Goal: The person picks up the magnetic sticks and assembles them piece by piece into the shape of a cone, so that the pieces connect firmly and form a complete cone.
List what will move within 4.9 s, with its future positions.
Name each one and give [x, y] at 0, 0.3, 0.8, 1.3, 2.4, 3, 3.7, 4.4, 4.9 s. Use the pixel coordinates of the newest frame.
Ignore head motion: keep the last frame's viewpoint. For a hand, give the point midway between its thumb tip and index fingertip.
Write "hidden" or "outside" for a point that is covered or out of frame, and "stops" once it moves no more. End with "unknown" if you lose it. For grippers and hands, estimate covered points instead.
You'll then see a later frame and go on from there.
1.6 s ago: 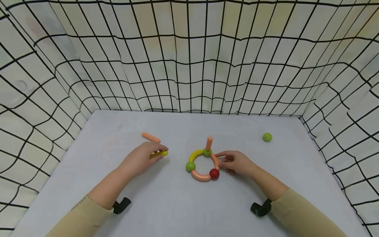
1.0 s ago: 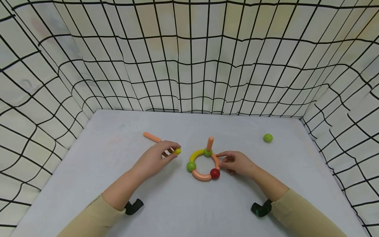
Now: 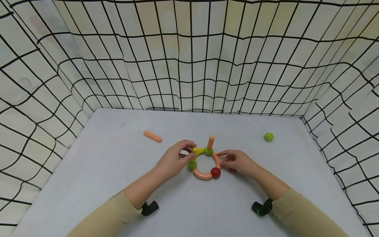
straight yellow magnetic stick: [194, 155] [194, 156] [193, 156] [194, 156] [194, 153] [195, 149] [195, 148] [198, 145] [198, 145]
straight orange magnetic stick: [211, 143] [211, 143] [211, 143] [211, 143] [213, 145] [217, 148] [217, 150] stops
left hand: [189, 151] [189, 152] [187, 155] [181, 162] [182, 160] [182, 155] [183, 165] [184, 162] [182, 161]

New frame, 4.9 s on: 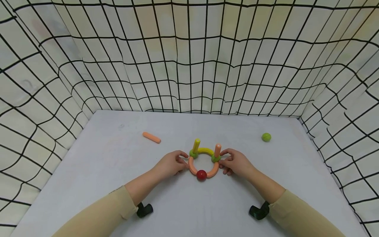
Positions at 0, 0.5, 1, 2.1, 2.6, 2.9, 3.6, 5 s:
straight orange magnetic stick: [152, 137] [152, 137] [152, 137] [154, 138] [153, 139] [153, 140] [157, 144] [190, 160]
left hand: [181, 162] [166, 151] [151, 142] [149, 138] [150, 139] [149, 139] [154, 143] [185, 157]

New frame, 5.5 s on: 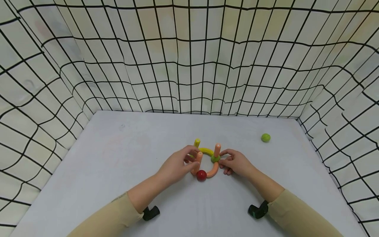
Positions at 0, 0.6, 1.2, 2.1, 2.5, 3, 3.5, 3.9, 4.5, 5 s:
left hand: [192, 157] [196, 157] [195, 156] [182, 151] [183, 148] [187, 143] [189, 142] stops
right hand: [211, 159] [211, 159] [211, 159] [212, 159] [216, 157] [227, 148] [242, 137] [255, 134] stops

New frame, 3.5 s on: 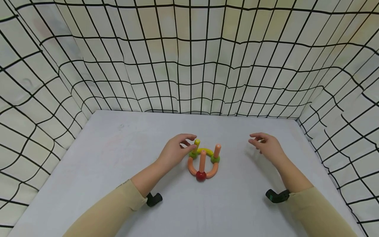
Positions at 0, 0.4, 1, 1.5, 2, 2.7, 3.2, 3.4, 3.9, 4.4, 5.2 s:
green magnetic ball: [265, 138] [265, 138] [265, 138] [265, 138] [261, 134] [234, 130] [210, 140] [206, 143] [205, 145] stops
right hand: [242, 138] [255, 134] [258, 134] [257, 136] [253, 133] [225, 131] [202, 142] [198, 145] stops

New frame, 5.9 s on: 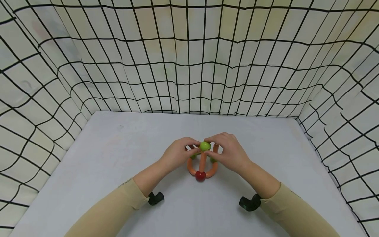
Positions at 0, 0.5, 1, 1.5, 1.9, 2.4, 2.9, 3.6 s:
right hand: [197, 148] [197, 148] [201, 146] [210, 145] [209, 145] [206, 147] [204, 148] [200, 151]

